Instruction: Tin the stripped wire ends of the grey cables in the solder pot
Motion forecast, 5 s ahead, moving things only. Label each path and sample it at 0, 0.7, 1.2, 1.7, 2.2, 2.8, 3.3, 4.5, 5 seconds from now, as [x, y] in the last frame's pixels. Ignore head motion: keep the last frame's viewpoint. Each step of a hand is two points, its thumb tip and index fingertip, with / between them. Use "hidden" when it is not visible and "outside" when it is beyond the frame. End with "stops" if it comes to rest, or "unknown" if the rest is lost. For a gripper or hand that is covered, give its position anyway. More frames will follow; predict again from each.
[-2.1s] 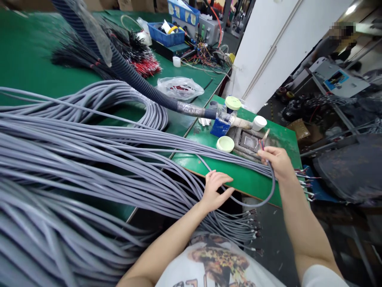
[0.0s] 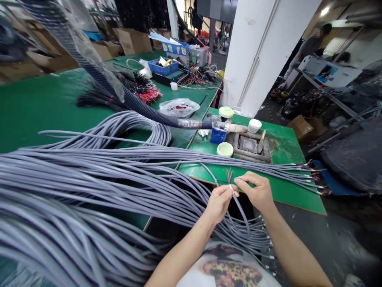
left hand: [233, 190]/[237, 190] [235, 189]/[239, 191] [225, 176]/[230, 174] [221, 180]/[223, 177] [225, 182]/[227, 180] [225, 182]/[227, 180] [225, 182]/[228, 180] [240, 193]/[243, 196] [242, 195]/[244, 197]
right hand: [237, 180]/[236, 186] [236, 164]/[237, 173] [238, 186]/[230, 180] [240, 136]/[238, 137] [232, 135]/[231, 139] [250, 130]/[248, 131] [260, 132]/[258, 135] [253, 217]/[249, 208] [254, 219]/[251, 210]

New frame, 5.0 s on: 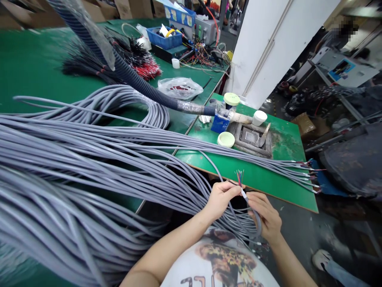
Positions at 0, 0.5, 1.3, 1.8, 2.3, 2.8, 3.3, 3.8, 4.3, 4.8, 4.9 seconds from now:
right hand: [250, 213]/[249, 204] [254, 211]/[248, 204] [245, 209]/[244, 213] [244, 208]/[243, 212] [244, 207]/[242, 211] [243, 206]/[242, 211] [244, 206]/[241, 211] [243, 205]/[241, 212] [242, 204]/[242, 214] [241, 201]/[240, 207] [241, 201]/[239, 207]

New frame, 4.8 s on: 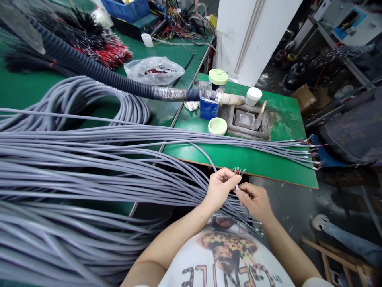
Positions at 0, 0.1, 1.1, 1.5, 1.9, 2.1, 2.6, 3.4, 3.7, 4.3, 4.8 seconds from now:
left hand: [241, 176]/[235, 183] [241, 177]/[235, 184] [237, 180]/[232, 182] [237, 180]/[232, 182] [236, 179]/[232, 181] [226, 171]/[230, 177] [232, 176]/[233, 176] [233, 178]/[231, 179] [233, 180]/[233, 180] [237, 175]/[234, 175] [240, 175]/[239, 175]
right hand: [237, 191]/[236, 196] [237, 191]/[236, 197] [235, 192]/[235, 199] [236, 192]/[235, 200] [235, 191]/[234, 197] [236, 190]/[235, 197] [235, 191]/[235, 200] [234, 192]/[234, 200] [233, 193]/[234, 203] [236, 186]/[238, 176] [241, 178]/[241, 172]

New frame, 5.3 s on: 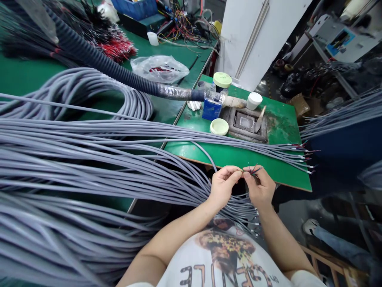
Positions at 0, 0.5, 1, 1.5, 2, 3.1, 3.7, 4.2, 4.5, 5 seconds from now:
grey cable with stripped wire ends: [205, 152] [204, 151] [202, 148] [203, 148] [203, 149] [198, 147] [202, 152] stops
grey cable with stripped wire ends: hidden hidden hidden hidden hidden hidden hidden [224, 153] [222, 171] [199, 177]
left hand: [241, 173]/[241, 172] [237, 164]/[237, 164] [225, 163]/[228, 162] [224, 163]/[228, 162] [225, 163]/[228, 161] [227, 160]/[228, 160] [253, 146]/[251, 146] [268, 156]/[268, 154] [267, 184]/[268, 182] [250, 192]/[250, 189]
right hand: [245, 174]/[244, 173] [241, 157]/[241, 160] [224, 123]/[228, 128] [224, 123]/[230, 127] [252, 120]/[255, 125] [301, 146]/[295, 148] [258, 203]/[251, 204] [286, 161]/[275, 156] [329, 170]/[316, 162] [245, 196]/[242, 211]

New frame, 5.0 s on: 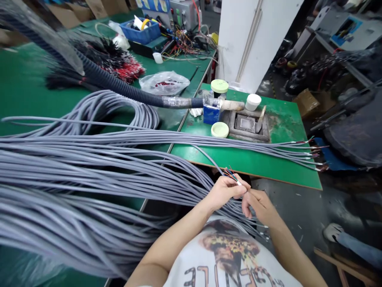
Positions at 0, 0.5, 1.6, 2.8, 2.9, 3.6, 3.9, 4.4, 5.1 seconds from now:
left hand: [247, 189]/[249, 187] [228, 173]/[226, 171] [226, 171]/[224, 169] [231, 174]/[230, 173] [231, 174]/[229, 174] [229, 169]/[230, 174] [230, 169]/[229, 171] stops
right hand: [244, 193]/[242, 209] [240, 187]/[234, 195] [235, 186]/[230, 194] [236, 175]/[231, 181] [235, 175]/[232, 182] [233, 175]/[230, 183] [233, 175]/[230, 183] [233, 174]/[230, 182] [233, 166]/[234, 171]

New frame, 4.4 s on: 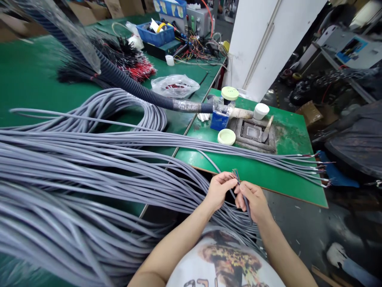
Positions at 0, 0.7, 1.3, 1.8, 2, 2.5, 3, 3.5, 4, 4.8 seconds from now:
grey cable with stripped wire ends: [202, 181] [202, 183] [196, 181] [226, 193] [230, 191] stops
left hand: [238, 181]/[236, 180] [237, 179]/[235, 181] [231, 163]/[230, 164] [228, 164]/[228, 159] [231, 169]/[233, 165] stops
right hand: [240, 185]/[236, 193] [241, 178]/[242, 183] [231, 163]/[234, 163] [235, 138]/[240, 139] [233, 134]/[235, 133] [233, 133]/[233, 133] [262, 132]/[263, 133] [261, 133]/[261, 133] [260, 131]/[262, 132] [238, 130]/[239, 131]

